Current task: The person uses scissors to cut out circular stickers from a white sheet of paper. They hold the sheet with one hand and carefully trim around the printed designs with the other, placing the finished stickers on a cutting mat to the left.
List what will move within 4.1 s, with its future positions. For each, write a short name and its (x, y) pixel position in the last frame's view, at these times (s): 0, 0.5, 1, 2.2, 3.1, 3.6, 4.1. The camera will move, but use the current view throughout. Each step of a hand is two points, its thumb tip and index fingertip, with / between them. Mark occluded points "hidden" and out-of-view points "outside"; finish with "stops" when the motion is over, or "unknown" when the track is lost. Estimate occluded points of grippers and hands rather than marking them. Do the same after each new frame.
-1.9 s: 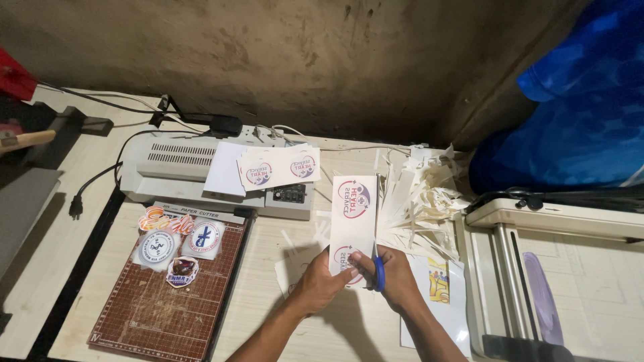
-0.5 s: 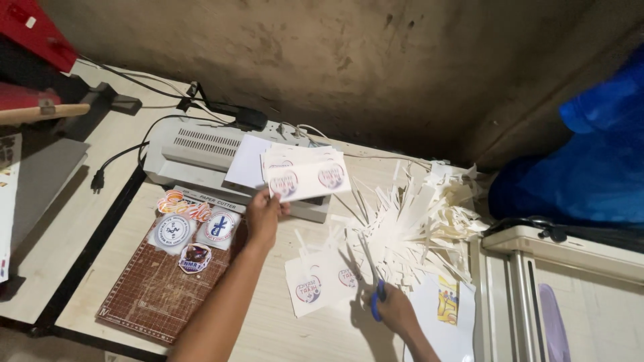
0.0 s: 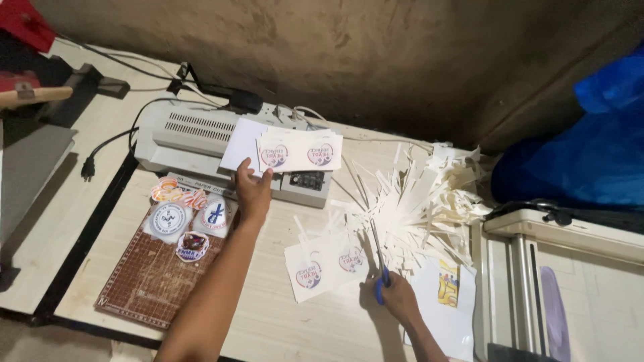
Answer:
blue-handled scissors: (380, 269) (346, 271) (306, 238) (408, 280) (409, 270) (393, 257) (353, 287)
white sheet with two heart logos: (328, 267) (328, 267) (314, 276) (336, 268) (356, 263) (322, 267) (290, 238)
left hand: (269, 171)/(250, 161) (305, 291)/(307, 281) (301, 287)/(309, 274) (314, 277)/(314, 281) (327, 265)/(330, 258) (356, 276)/(356, 265) (333, 235)/(333, 221)
right hand: (369, 281)/(377, 288) (349, 283)/(348, 269) (322, 254)/(318, 236) (391, 290)/(393, 284) (386, 279)/(387, 284) (367, 272)/(369, 270) (335, 309)/(339, 305)

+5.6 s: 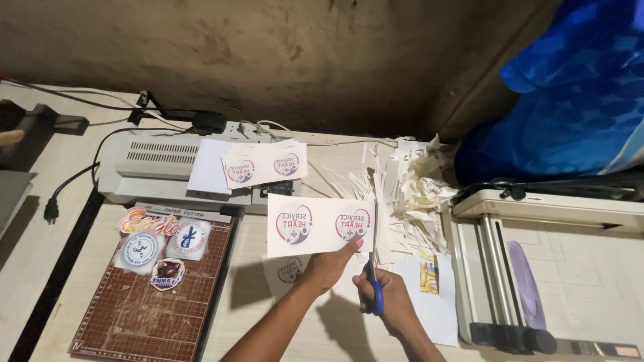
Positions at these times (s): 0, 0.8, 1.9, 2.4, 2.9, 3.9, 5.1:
blue-handled scissors: (372, 267) (375, 246) (334, 279) (338, 273) (340, 266) (350, 261) (373, 250)
white sheet with two heart logos: (321, 225) (328, 220) (294, 191) (305, 199) (307, 203) (320, 212) (345, 226)
left hand: (360, 240)/(358, 229) (338, 260)/(333, 242) (306, 233)/(304, 219) (314, 241)/(310, 226) (317, 244)/(315, 229) (328, 255)/(324, 240) (349, 269)/(348, 251)
right hand: (354, 276)/(360, 288) (349, 264)/(352, 265) (319, 302)/(324, 309) (321, 295)/(327, 303) (323, 287)/(330, 296) (328, 267)/(329, 279) (350, 251)/(347, 257)

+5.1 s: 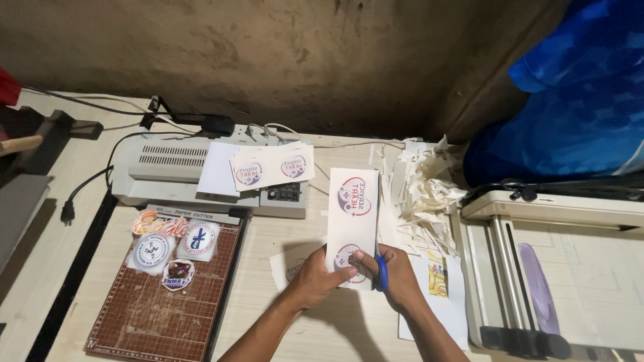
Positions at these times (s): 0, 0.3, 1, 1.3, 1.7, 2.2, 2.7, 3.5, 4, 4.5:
blue-handled scissors: (379, 251) (387, 245) (419, 221) (373, 235) (340, 280) (340, 277) (348, 268) (386, 242) (366, 244) (336, 280)
white sheet with two heart logos: (352, 227) (360, 228) (348, 226) (299, 251) (272, 233) (274, 234) (284, 236) (310, 229) (318, 213) (296, 195)
left hand: (356, 270)/(355, 252) (359, 271)/(360, 249) (319, 252)/(316, 217) (346, 255)/(340, 242) (314, 231)/(310, 220) (317, 229)/(310, 216) (327, 238)/(323, 225) (343, 263)/(340, 243) (328, 246)/(323, 233) (310, 229)/(307, 216)
right hand: (357, 252)/(354, 258) (366, 249)/(366, 259) (388, 236)/(390, 242) (346, 252)/(348, 258) (323, 303)/(327, 302) (323, 295)/(330, 304) (327, 287)/(335, 295) (360, 258)/(360, 257) (342, 263)/(346, 266) (322, 304)/(327, 309)

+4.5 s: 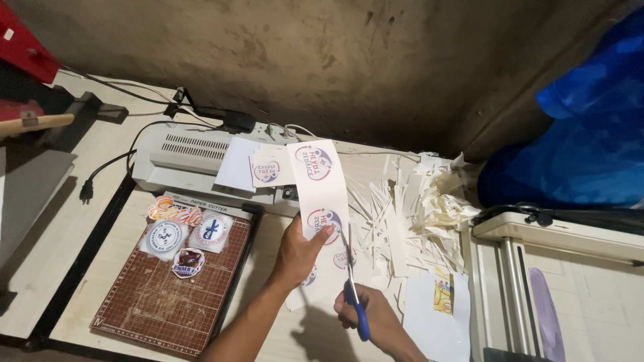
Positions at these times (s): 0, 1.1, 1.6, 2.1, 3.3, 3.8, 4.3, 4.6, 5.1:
blue-handled scissors: (351, 282) (360, 267) (363, 266) (371, 265) (390, 255) (441, 228) (403, 238) (383, 272) (389, 280)
white sheet with two heart logos: (320, 194) (337, 207) (340, 209) (350, 218) (369, 231) (374, 257) (329, 226) (289, 179) (290, 169)
left hand: (332, 228)/(329, 215) (343, 242)/(340, 221) (345, 246)/(341, 229) (352, 255)/(351, 236) (366, 267)/(368, 247) (350, 286)/(347, 253) (292, 233)/(292, 229) (258, 191)/(259, 187) (264, 195)/(251, 188)
right hand: (336, 304)/(340, 309) (341, 286)/(346, 296) (343, 283)/(349, 296) (351, 271)/(358, 285) (368, 254)/(364, 259) (409, 238)/(413, 235) (380, 247)/(381, 249) (368, 282)/(369, 283) (375, 289)/(376, 295)

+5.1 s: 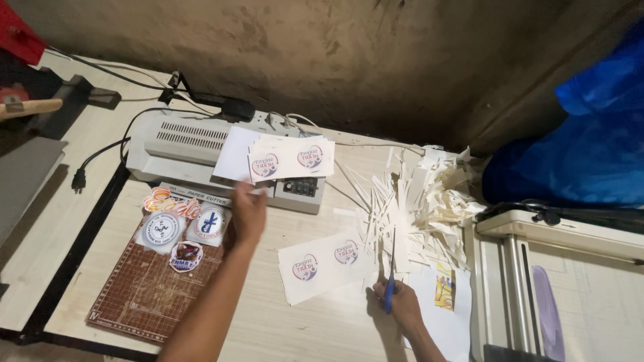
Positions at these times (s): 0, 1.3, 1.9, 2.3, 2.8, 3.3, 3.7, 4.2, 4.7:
blue-handled scissors: (390, 277) (389, 276) (402, 261) (398, 252) (401, 243) (399, 224) (376, 220) (379, 261) (348, 283)
white sheet with two heart logos: (323, 262) (347, 279) (356, 253) (330, 259) (333, 259) (360, 283) (358, 286) (307, 211) (323, 201)
left hand: (265, 188)/(251, 181) (317, 233)/(320, 235) (317, 252)/(294, 226) (346, 287)/(344, 269) (301, 266)/(308, 249) (303, 252)/(328, 266) (342, 302)/(339, 295) (303, 234)/(304, 236) (317, 220)/(318, 218)
right hand: (376, 285)/(377, 291) (376, 284)/(377, 291) (380, 270)/(383, 272) (372, 264)/(376, 265) (378, 258)/(382, 261) (390, 243)/(399, 243) (376, 237)/(385, 237) (359, 271)/(364, 264) (332, 307)/(334, 306)

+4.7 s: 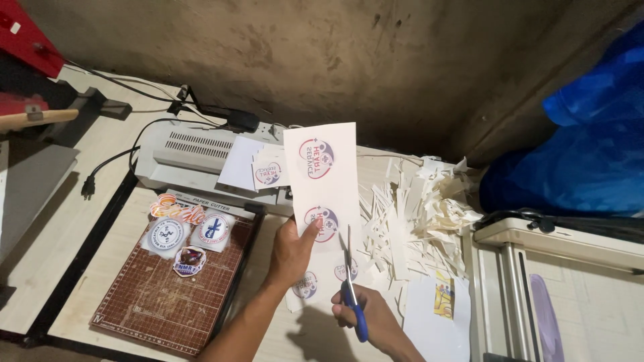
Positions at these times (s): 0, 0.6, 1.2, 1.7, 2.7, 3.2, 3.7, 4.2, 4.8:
blue-handled scissors: (350, 284) (353, 281) (360, 272) (362, 271) (373, 262) (377, 255) (379, 250) (385, 244) (390, 246)
white sheet with two heart logos: (323, 189) (329, 188) (344, 201) (345, 202) (352, 213) (355, 219) (351, 226) (354, 231) (359, 236)
left hand: (320, 221)/(321, 220) (326, 220)/(327, 219) (335, 230)/(336, 225) (339, 231)/(341, 227) (347, 243)/(348, 237) (351, 251)/(352, 242) (349, 251)/(351, 241) (351, 260)/(353, 252) (355, 263)/(359, 255)
right hand: (333, 307)/(336, 307) (338, 302)/(342, 311) (342, 293)/(346, 300) (343, 289)/(350, 301) (350, 276)/(356, 286) (359, 262)/(354, 262) (360, 261)/(356, 267) (366, 255)/(360, 255) (372, 258)/(364, 260)

